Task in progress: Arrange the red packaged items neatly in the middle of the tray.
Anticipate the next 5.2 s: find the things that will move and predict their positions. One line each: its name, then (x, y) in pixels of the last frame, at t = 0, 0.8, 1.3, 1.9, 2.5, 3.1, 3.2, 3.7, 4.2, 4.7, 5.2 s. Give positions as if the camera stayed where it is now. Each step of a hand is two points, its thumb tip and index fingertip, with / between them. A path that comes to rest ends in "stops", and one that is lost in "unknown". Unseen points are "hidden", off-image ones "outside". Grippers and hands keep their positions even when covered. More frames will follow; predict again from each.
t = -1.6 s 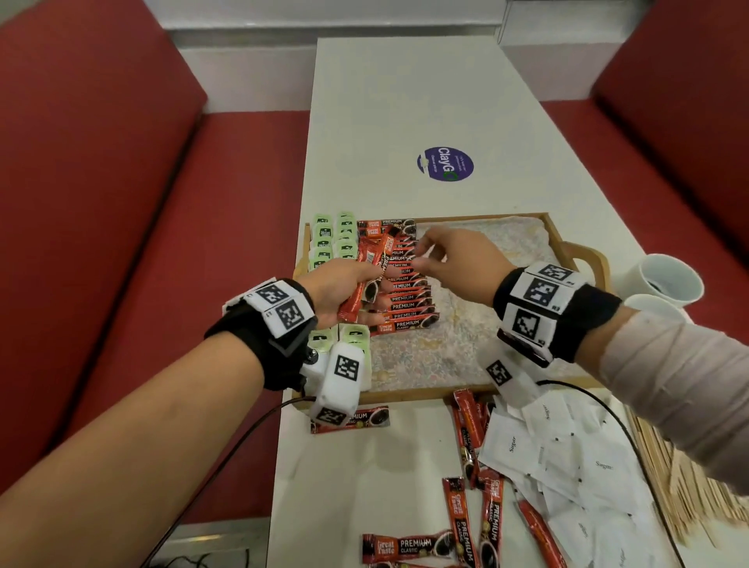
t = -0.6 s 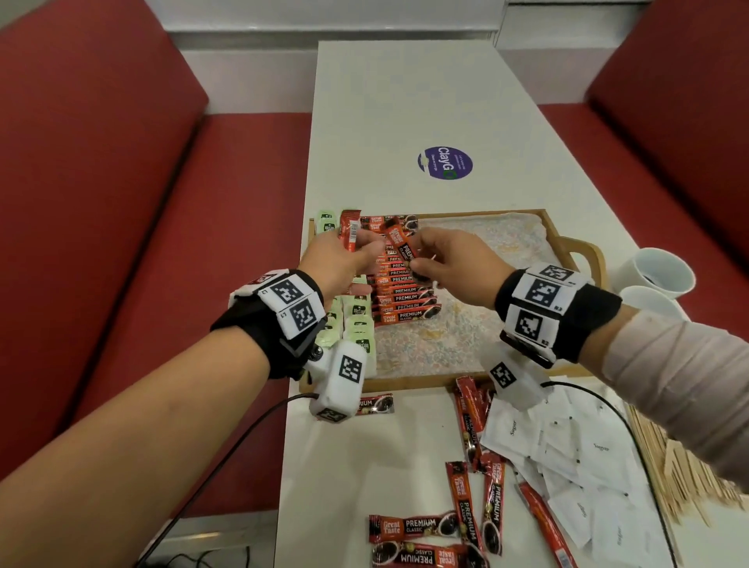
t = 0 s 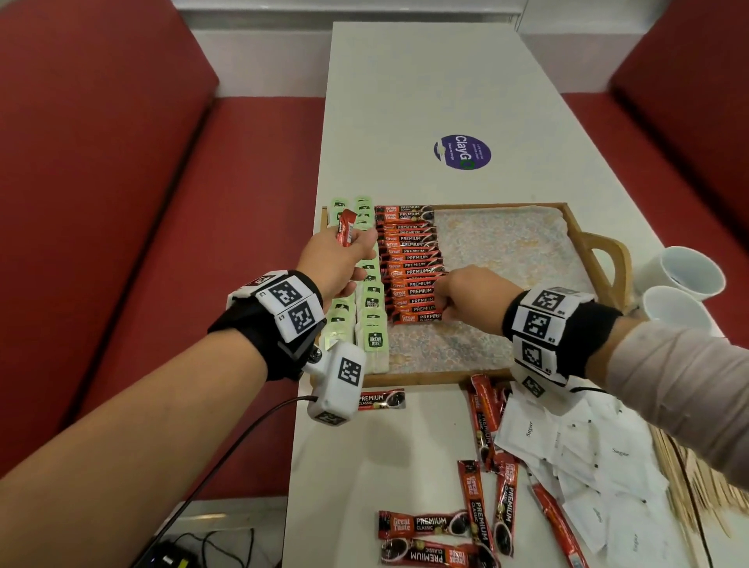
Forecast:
red coffee sachet: (345, 232) (367, 250) (402, 260) (414, 282) (417, 320) (414, 325) (416, 325) stops
bunch of red coffee sachets: (426, 538) (426, 538) (426, 538) (426, 538) (426, 538) (426, 538) (426, 538) (426, 538) (455, 542) (447, 522) (434, 478)
red coffee sachet: (558, 525) (558, 525) (558, 525) (558, 525) (558, 525) (558, 525) (558, 525) (558, 525) (546, 498) (540, 525) (535, 553)
left hand: (373, 226)/(371, 235) (365, 215)/(383, 228) (394, 237)/(389, 241) (401, 272)/(391, 275) (391, 303)/(394, 293) (392, 315)/(391, 301) (398, 328)/(397, 314) (486, 518)/(473, 428) outside/(452, 482) (437, 544)/(436, 481) (428, 494)/(418, 460)
right hand: (447, 310)/(441, 307) (402, 289)/(419, 276) (408, 268)/(410, 256) (432, 281)/(431, 278) (450, 323)/(445, 315) (433, 316)/(445, 302) (429, 319)/(446, 307) (490, 397)/(498, 395) (543, 523)/(580, 545) (500, 498)/(531, 507) (535, 529)/(545, 491)

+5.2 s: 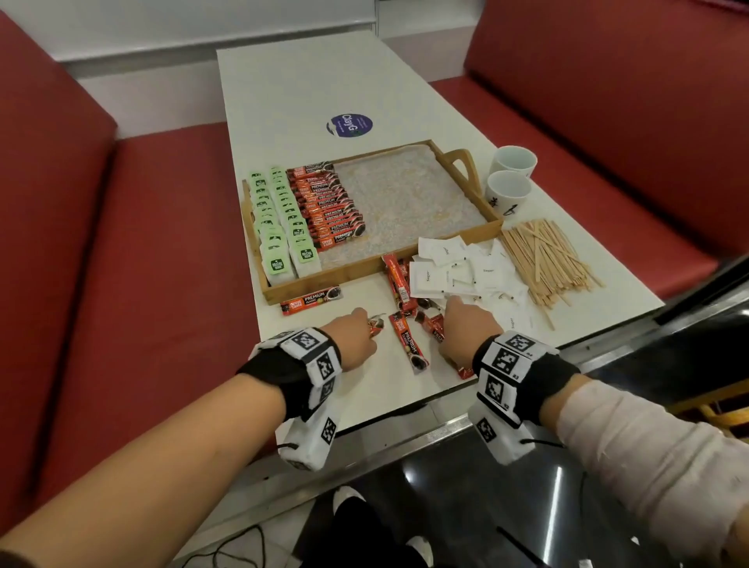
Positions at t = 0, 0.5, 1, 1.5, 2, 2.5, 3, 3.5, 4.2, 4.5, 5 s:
red coffee sachet: (408, 342) (408, 342) (407, 339) (388, 301) (353, 232) (341, 239) (341, 241) (340, 234) hidden hidden hidden
bunch of red coffee sachets: (372, 327) (376, 312) (343, 312) (348, 281) (310, 214) (276, 189) (286, 212) (289, 213) (264, 205) (276, 206) (331, 221)
left hand: (369, 336)/(359, 324) (398, 283)/(402, 300) (365, 296)/(359, 299) (379, 292)/(363, 290) (337, 226)/(321, 207) (302, 193)/(282, 184) (303, 207)/(303, 208) (311, 200)/(310, 197) (279, 188)/(272, 185) (298, 202)/(288, 193) (336, 251)/(327, 235)
right hand: (446, 334)/(450, 312) (389, 306)/(398, 288) (397, 339)/(421, 328) (399, 313)/(406, 302) (371, 237)/(369, 233) (363, 239)/(364, 226) (363, 244)/(363, 219) (319, 219)/(340, 212) (352, 235)/(351, 234) (350, 238)/(350, 240) (363, 232)/(365, 229)

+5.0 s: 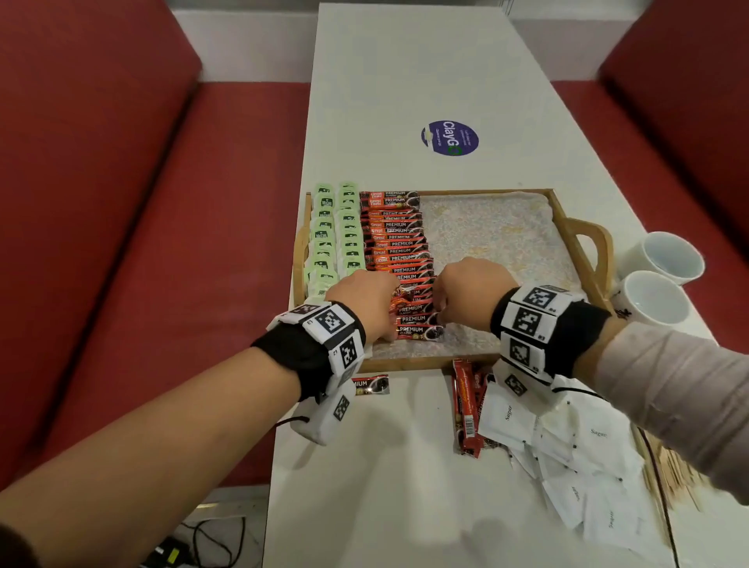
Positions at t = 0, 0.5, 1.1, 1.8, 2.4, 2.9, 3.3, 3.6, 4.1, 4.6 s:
bunch of red coffee sachets: (400, 293) (406, 298) (406, 292) (398, 293) (368, 274) (364, 275) (351, 269) (374, 252) (385, 280) (378, 284)
red coffee sachet: hidden hidden hidden hidden hidden (403, 282) (392, 269) (408, 268) (418, 308) (411, 334)
left hand: (396, 332)/(390, 308) (397, 328)/(390, 307) (391, 322)/(391, 295) (393, 326)/(388, 294) (386, 260)/(397, 261) (397, 265)/(405, 257) (392, 256)/(389, 244) (415, 276)/(401, 261) (407, 323)/(399, 286) (379, 313)/(377, 292)
right hand: (437, 312)/(440, 306) (433, 315)/(445, 307) (429, 332)/(438, 315) (436, 309)/(444, 307) (405, 271)/(418, 279) (384, 300)/(398, 275) (409, 292)/(404, 274) (403, 296)/(396, 241) (429, 307)/(431, 298) (438, 335)/(438, 326)

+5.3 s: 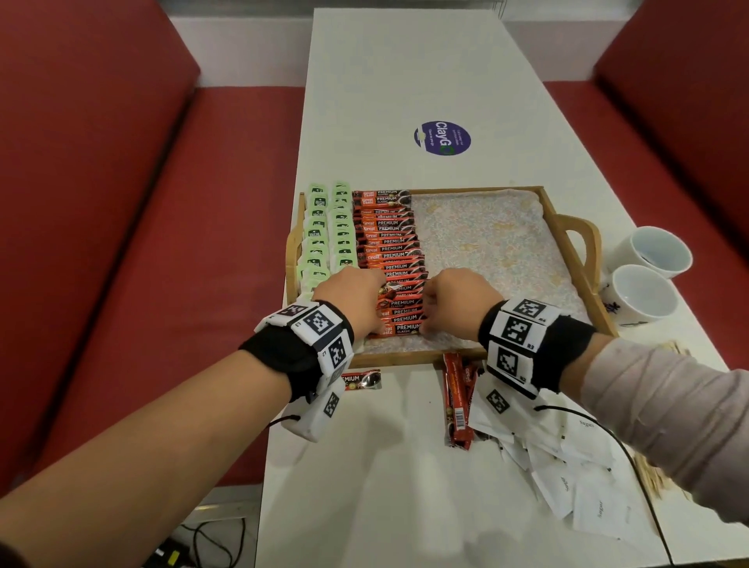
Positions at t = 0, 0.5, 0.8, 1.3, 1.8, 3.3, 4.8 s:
bunch of red coffee sachets: (366, 264) (364, 252) (354, 269) (344, 259) (349, 246) (357, 285) (405, 337)
red coffee sachet: hidden hidden hidden (382, 270) (394, 277) (402, 338) hidden
left hand: (383, 324)/(379, 295) (383, 268)/(375, 275) (380, 249)/(386, 253) (381, 241)/(387, 245) (382, 266)/(376, 259) (366, 251)/(368, 265) (372, 335)/(386, 341)
right hand: (423, 329)/(434, 318) (411, 308)/(430, 299) (394, 273)/(406, 270) (380, 295)/(391, 271) (405, 286)/(398, 276) (404, 326)/(411, 294) (427, 341)/(428, 335)

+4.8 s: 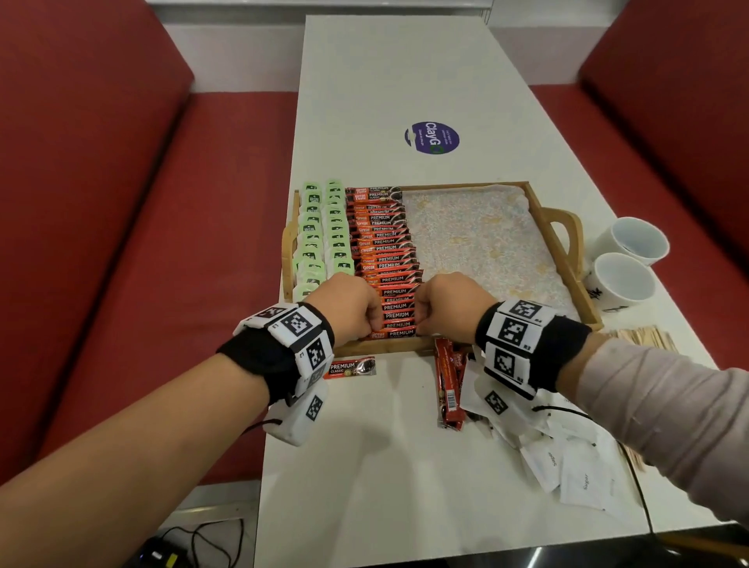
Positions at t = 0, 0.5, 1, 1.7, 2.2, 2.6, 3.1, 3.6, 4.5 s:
bundle of red coffee sachets: (449, 383) (450, 386) (453, 396) (455, 403) (457, 403) (456, 401) (439, 409) (420, 425) (405, 344)
pile of white sugar packets: (550, 436) (550, 436) (546, 412) (543, 422) (553, 412) (549, 407) (550, 408) (544, 404) (536, 384)
white sugar packet: hidden hidden (513, 338) (506, 326) stops
left hand: (367, 322)/(380, 328) (438, 363)/(460, 351) (445, 378)/(466, 375) (440, 384)/(462, 373) (441, 391)/(466, 366) (439, 388)/(460, 378) (436, 390)/(470, 381) (431, 390)/(451, 393) (411, 359)/(417, 345)
right hand: (419, 327)/(420, 322) (458, 322)/(462, 321) (480, 399)/(488, 356) (485, 381)/(478, 349) (476, 421)/(498, 359) (486, 406)/(503, 356) (489, 396)/(507, 354) (483, 401)/(498, 354) (402, 320)/(418, 315)

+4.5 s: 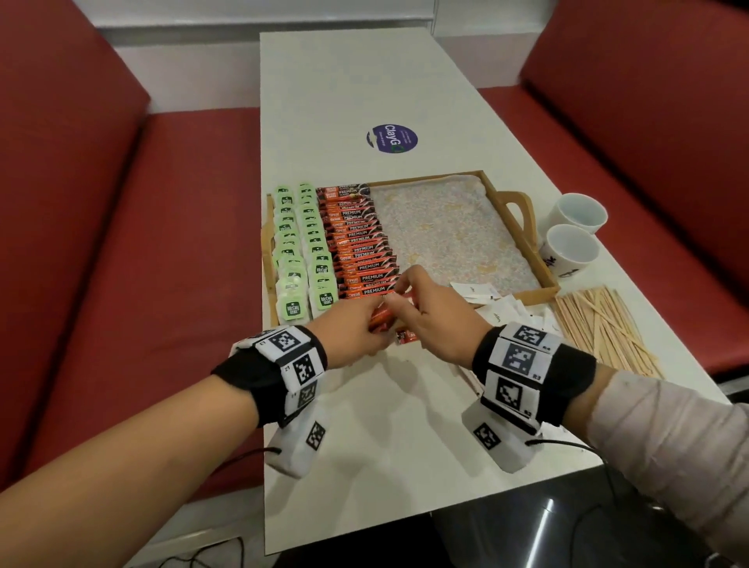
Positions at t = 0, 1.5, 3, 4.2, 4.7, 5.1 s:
red coffee sachet: hidden (334, 349) (322, 369) (345, 198) (343, 202) (343, 190)
bundle of red coffee sachets: (386, 319) (310, 318) (308, 273) (299, 190) (302, 181) (294, 182)
left hand: (393, 332)/(398, 320) (335, 319)/(341, 321) (314, 291)/(316, 280) (316, 196)/(313, 197) (321, 185)/(317, 184) (329, 196)/(313, 184)
right hand: (381, 295)/(395, 291) (373, 316)/(363, 311) (339, 366)/(335, 359) (368, 197)/(366, 198) (355, 197)/(356, 198) (334, 161)/(337, 172)

